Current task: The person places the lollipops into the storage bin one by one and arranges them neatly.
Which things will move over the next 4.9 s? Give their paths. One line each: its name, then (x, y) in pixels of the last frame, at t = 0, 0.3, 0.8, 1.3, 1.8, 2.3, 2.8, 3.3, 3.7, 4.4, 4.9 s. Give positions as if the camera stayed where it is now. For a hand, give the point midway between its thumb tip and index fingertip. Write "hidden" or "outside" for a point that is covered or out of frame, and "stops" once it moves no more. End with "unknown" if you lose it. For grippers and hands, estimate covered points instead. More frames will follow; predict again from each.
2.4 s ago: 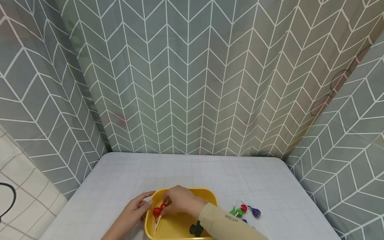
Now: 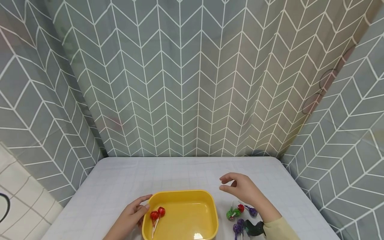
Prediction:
right hand: (219, 186) (228, 191) (241, 204) (241, 210) (241, 208) (240, 209) (242, 210) (244, 212) stops

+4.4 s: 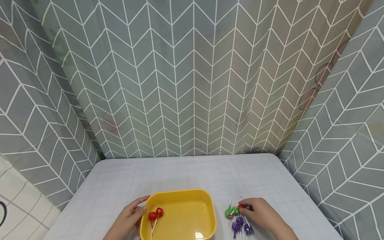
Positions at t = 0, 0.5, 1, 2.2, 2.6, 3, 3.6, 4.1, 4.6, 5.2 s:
red lollipop: (241, 207) (241, 207) (243, 204) (238, 198) (233, 195) (226, 193) (214, 192) (208, 193) (202, 192) (195, 192)
right hand: (239, 212) (239, 212) (241, 205) (235, 199) (229, 197) (223, 195) (211, 194) (204, 195) (199, 195) (191, 195)

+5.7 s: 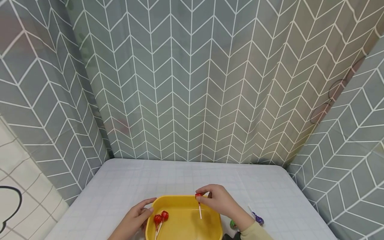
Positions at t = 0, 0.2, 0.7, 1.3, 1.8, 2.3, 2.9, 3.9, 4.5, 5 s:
red lollipop: (198, 197) (197, 197) (194, 196) (189, 195) (185, 195) (183, 198) (182, 201) (179, 205) (176, 208) (174, 210)
right hand: (194, 199) (192, 199) (190, 198) (185, 198) (181, 199) (179, 201) (178, 204) (176, 209) (172, 212) (170, 215)

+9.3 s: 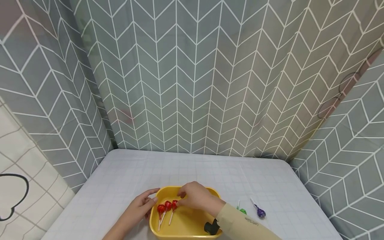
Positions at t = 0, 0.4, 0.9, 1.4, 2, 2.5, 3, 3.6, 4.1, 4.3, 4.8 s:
right hand: (175, 204) (177, 200) (182, 194) (189, 192) (200, 191) (211, 194) (221, 195) (229, 196) (244, 197) (249, 197) (260, 199)

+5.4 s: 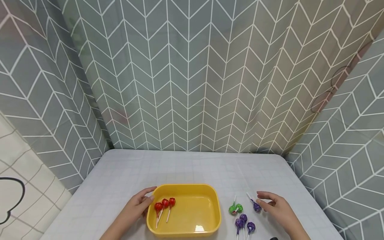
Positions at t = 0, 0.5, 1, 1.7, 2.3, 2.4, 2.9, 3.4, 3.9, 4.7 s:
purple lollipop: (257, 207) (257, 206) (257, 208) (256, 208) (257, 207) (258, 206) (258, 205) (259, 205) (260, 199) (253, 195)
right hand: (257, 199) (255, 206) (255, 211) (254, 211) (254, 209) (254, 209) (257, 207) (257, 208) (259, 200) (253, 196)

